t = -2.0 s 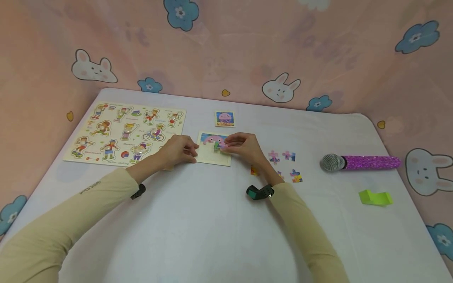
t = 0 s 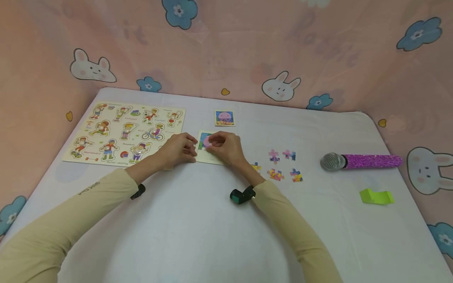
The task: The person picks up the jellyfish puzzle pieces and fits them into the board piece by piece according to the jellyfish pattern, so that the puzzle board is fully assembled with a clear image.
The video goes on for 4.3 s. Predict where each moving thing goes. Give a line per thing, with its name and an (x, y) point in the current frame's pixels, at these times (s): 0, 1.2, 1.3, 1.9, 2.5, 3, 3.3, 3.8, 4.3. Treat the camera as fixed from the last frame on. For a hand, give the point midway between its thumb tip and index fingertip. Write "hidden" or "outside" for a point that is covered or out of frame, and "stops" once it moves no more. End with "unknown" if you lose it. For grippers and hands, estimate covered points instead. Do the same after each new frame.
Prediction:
right hand: (214, 144) (213, 144) (213, 144) (213, 145) (218, 141) (242, 139) (259, 140) (280, 150) (284, 155)

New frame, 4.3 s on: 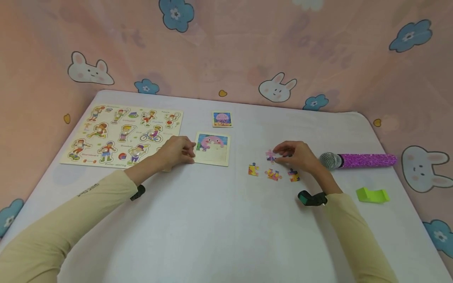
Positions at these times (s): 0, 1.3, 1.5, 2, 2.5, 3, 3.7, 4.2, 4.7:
pink and purple cross-shaped puzzle piece: (272, 156) (257, 152) (253, 152) (237, 148) (220, 146) (213, 147) stops
right hand: (281, 156) (268, 151) (264, 150) (248, 146) (232, 144) (225, 145) (222, 147) (222, 144) (218, 145)

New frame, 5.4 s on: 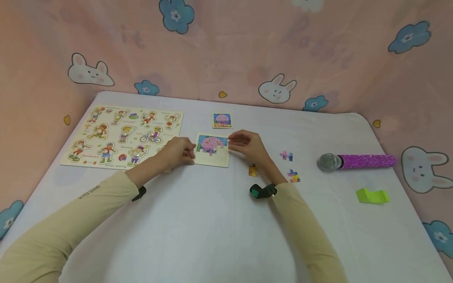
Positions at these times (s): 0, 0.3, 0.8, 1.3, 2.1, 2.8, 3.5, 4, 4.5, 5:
pink and blue puzzle piece: (287, 156) (287, 156) (287, 155) (287, 155) (285, 152) (274, 152) (257, 150) (239, 149) (225, 148) (220, 149)
right hand: (236, 142) (250, 144) (280, 145) (296, 156) (295, 153) (286, 151) (269, 149) (251, 148) (237, 147) (231, 148)

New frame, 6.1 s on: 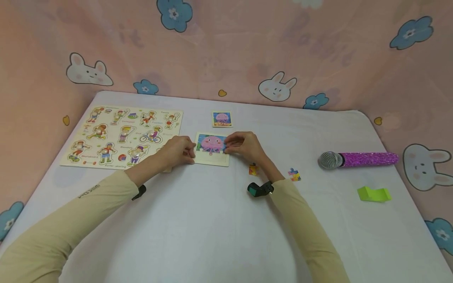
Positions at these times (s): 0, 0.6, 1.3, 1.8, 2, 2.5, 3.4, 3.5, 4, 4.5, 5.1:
yellow corner puzzle piece with blue tab: (253, 170) (253, 170) (253, 170) (253, 170) (253, 170) (253, 170) (253, 164) (253, 162) (243, 159) (230, 157) (215, 155)
right hand: (232, 146) (228, 147) (243, 144) (259, 154) (263, 161) (265, 171) (266, 163) (266, 162) (256, 158) (243, 156) (227, 154)

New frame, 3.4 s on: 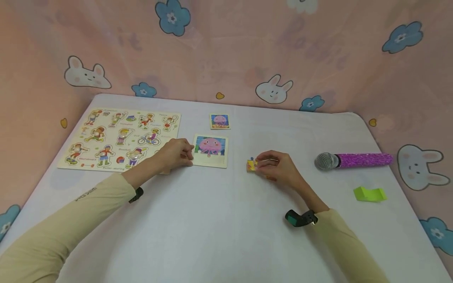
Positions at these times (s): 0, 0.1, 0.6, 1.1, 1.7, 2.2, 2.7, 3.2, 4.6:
yellow corner puzzle piece with blue tab: (251, 165) (251, 163) (241, 160) (229, 158) (213, 157) (202, 157) (198, 157) stops
right hand: (264, 164) (263, 163) (254, 159) (241, 158) (225, 156) (214, 155) (209, 156) (209, 154) (234, 155)

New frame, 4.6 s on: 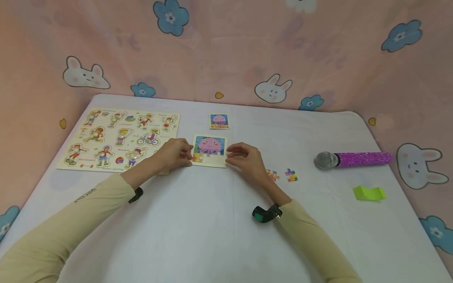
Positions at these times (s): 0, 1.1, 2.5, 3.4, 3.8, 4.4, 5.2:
orange and pink puzzle piece: (273, 175) (273, 175) (270, 173) (270, 173) (270, 172) (270, 170) (255, 161)
right hand: (234, 155) (279, 175) (280, 173) (281, 173) (282, 174) (281, 171) (267, 162)

